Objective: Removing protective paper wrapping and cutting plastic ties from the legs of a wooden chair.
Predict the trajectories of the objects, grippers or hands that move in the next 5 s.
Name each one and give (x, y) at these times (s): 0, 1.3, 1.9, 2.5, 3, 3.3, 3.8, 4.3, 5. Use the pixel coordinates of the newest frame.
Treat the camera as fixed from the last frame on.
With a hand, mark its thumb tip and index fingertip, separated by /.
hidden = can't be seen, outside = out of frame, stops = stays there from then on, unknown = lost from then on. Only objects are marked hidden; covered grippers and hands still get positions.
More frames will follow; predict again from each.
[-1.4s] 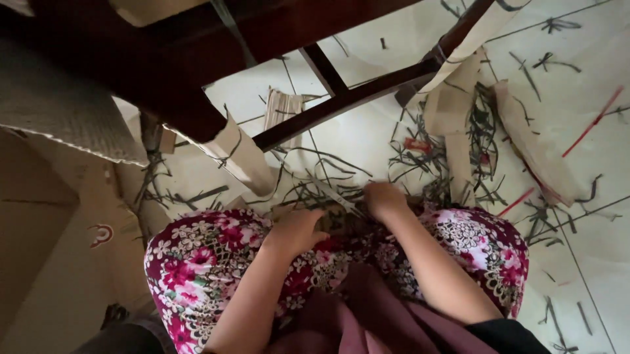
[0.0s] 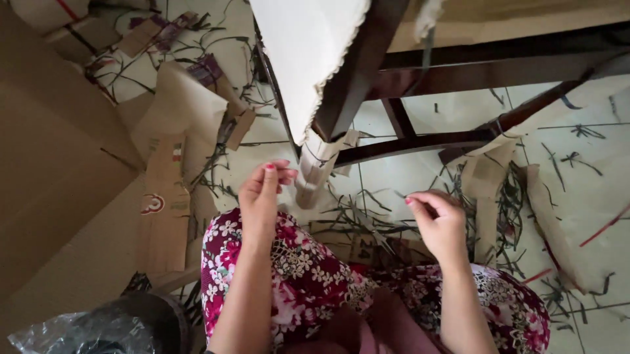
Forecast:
dark plastic tie strip: (400, 195) (338, 145) (335, 173) (328, 189) (325, 186) (323, 184) (318, 182) (311, 188) (308, 197)
left hand: (271, 165)/(288, 164) (294, 152)/(297, 138) (290, 197)/(293, 195) (321, 200)/(334, 197) (314, 192)/(320, 181) (313, 192)/(319, 176) (319, 197)/(312, 162) (306, 193)/(300, 167) (296, 200)/(303, 197)
right hand: (406, 200)/(406, 198) (348, 135)/(340, 137) (347, 170)/(345, 167) (336, 192)/(326, 185) (326, 195)/(323, 195) (323, 195)/(316, 197) (317, 182)/(321, 179) (329, 201)/(327, 201) (318, 199)/(318, 197)

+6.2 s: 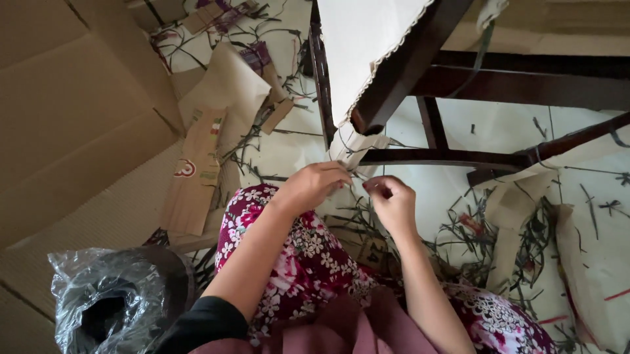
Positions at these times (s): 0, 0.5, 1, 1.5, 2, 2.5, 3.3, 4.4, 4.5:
black-handled scissors: hidden hidden hidden hidden hidden hidden (387, 242) (417, 256) (417, 259)
dark plastic tie strip: (356, 177) (355, 178) (347, 178) (332, 177) (327, 178) (330, 164) (333, 173) (328, 167) (325, 167)
left hand: (343, 181)/(351, 181) (349, 177)/(351, 178) (342, 178)/(345, 175) (329, 176)/(329, 153) (325, 183)/(324, 181) (305, 161)/(313, 161) (331, 178)/(337, 190) (347, 162)/(329, 180) (344, 162)/(325, 182)
right hand: (371, 186)/(366, 186) (360, 184)/(355, 184) (350, 181)/(348, 182) (339, 175)/(335, 176) (331, 188)/(328, 185) (350, 172)/(348, 172) (391, 241)/(392, 242) (402, 262)/(407, 253) (400, 265)/(403, 254)

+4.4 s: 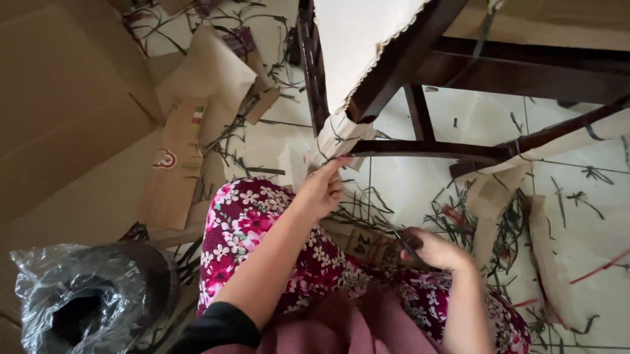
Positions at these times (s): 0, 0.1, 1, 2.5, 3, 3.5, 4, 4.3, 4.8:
black-handled scissors: (411, 248) (410, 251) (413, 254) (411, 241) (409, 208) hidden hidden hidden hidden
dark plastic tie strip: hidden hidden hidden hidden hidden (388, 198) (386, 218) (376, 206) (392, 190)
left hand: (351, 154)/(331, 173) (347, 154)/(327, 174) (329, 178)/(330, 186) (388, 296)/(422, 263) unknown
right hand: (397, 254)/(400, 245) (395, 257)/(396, 246) (409, 262)/(396, 240) (422, 249)/(420, 247) (422, 222)/(421, 220) (397, 210)/(394, 206) (399, 231)/(394, 222) (382, 218)/(380, 208) (407, 203)/(406, 204)

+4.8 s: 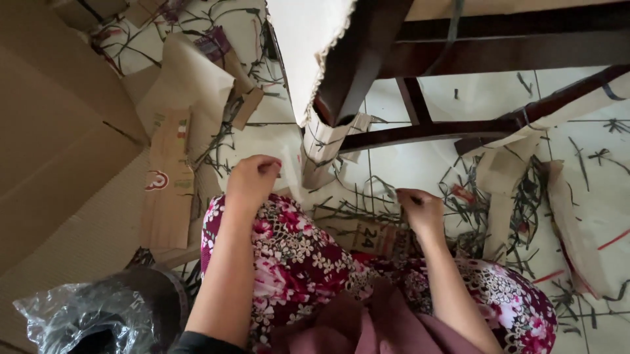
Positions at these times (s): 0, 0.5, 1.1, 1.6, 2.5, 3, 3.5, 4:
dark plastic tie strip: (380, 183) (351, 157) (333, 171) (325, 180) (333, 181) (333, 185) (327, 182) (322, 185)
left hand: (278, 168)/(281, 164) (282, 163)/(280, 163) (275, 161)/(271, 152) (275, 163)/(275, 161) (306, 185)/(307, 180) (318, 191)/(320, 190) (316, 184)/(316, 192) (309, 188)/(310, 196)
right hand: (400, 193)/(400, 194) (366, 166)/(367, 164) (334, 179)/(341, 175) (334, 187)/(331, 187) (346, 187)/(344, 185) (336, 196)/(334, 194) (326, 194)/(323, 193) (322, 191)/(320, 192)

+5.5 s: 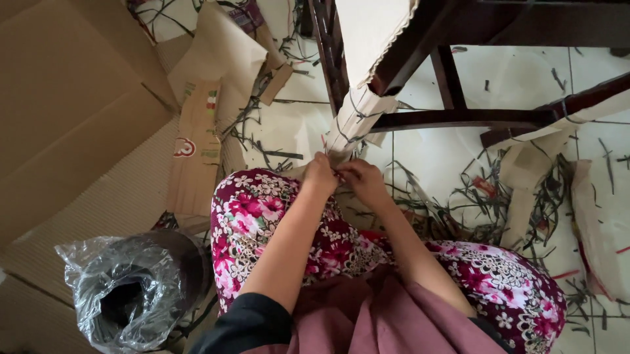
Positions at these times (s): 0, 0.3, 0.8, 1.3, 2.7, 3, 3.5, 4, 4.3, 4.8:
dark plastic tie strip: (337, 171) (333, 162) (330, 161) (340, 154) (355, 154) (355, 154) (360, 160) (363, 165) (360, 161) (364, 159)
dark wooden chair wrapped in cardboard: (468, 22) (468, 22) (468, 22) (467, 25) (498, 23) (500, 34) stops
left hand: (325, 178)/(318, 161) (309, 162)/(313, 164) (311, 156)/(313, 155) (321, 146)/(328, 143) (334, 164)/(339, 164) (335, 159)/(338, 155) (357, 155)/(359, 156) (360, 159)/(356, 157) stops
right hand: (342, 171)/(338, 168) (351, 169)/(349, 172) (354, 177)/(338, 177) (364, 173)/(350, 169) (362, 154)/(367, 161) (362, 156)/(367, 162) (366, 161)/(365, 164) (360, 177)/(356, 176) (358, 170)/(354, 169) (367, 161)/(367, 160)

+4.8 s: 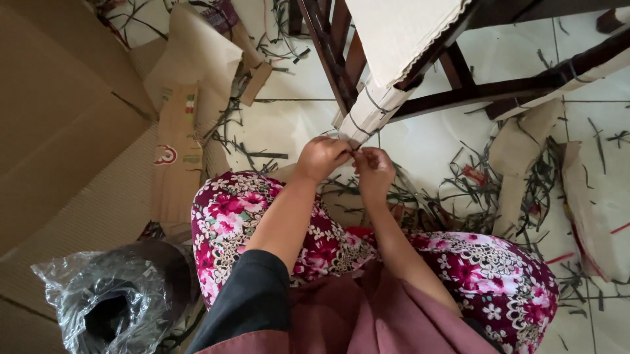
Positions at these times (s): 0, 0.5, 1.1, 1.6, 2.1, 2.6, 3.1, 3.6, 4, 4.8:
left hand: (350, 152)/(345, 150) (349, 151)/(345, 149) (349, 153)/(345, 149) (350, 152)/(344, 150) (346, 158)/(342, 156) (343, 158)/(346, 156) (343, 158)/(343, 156) (342, 164)/(340, 158) (331, 151)/(334, 150) (344, 159)/(341, 154)
right hand: (358, 153)/(358, 152) (352, 158)/(352, 155) (363, 166)/(362, 154) (359, 168)/(357, 157) (348, 157)/(352, 152) (354, 154)/(352, 152) (361, 156)/(356, 155) (349, 164)/(348, 159) (353, 159)/(360, 154) (394, 186)/(398, 188)

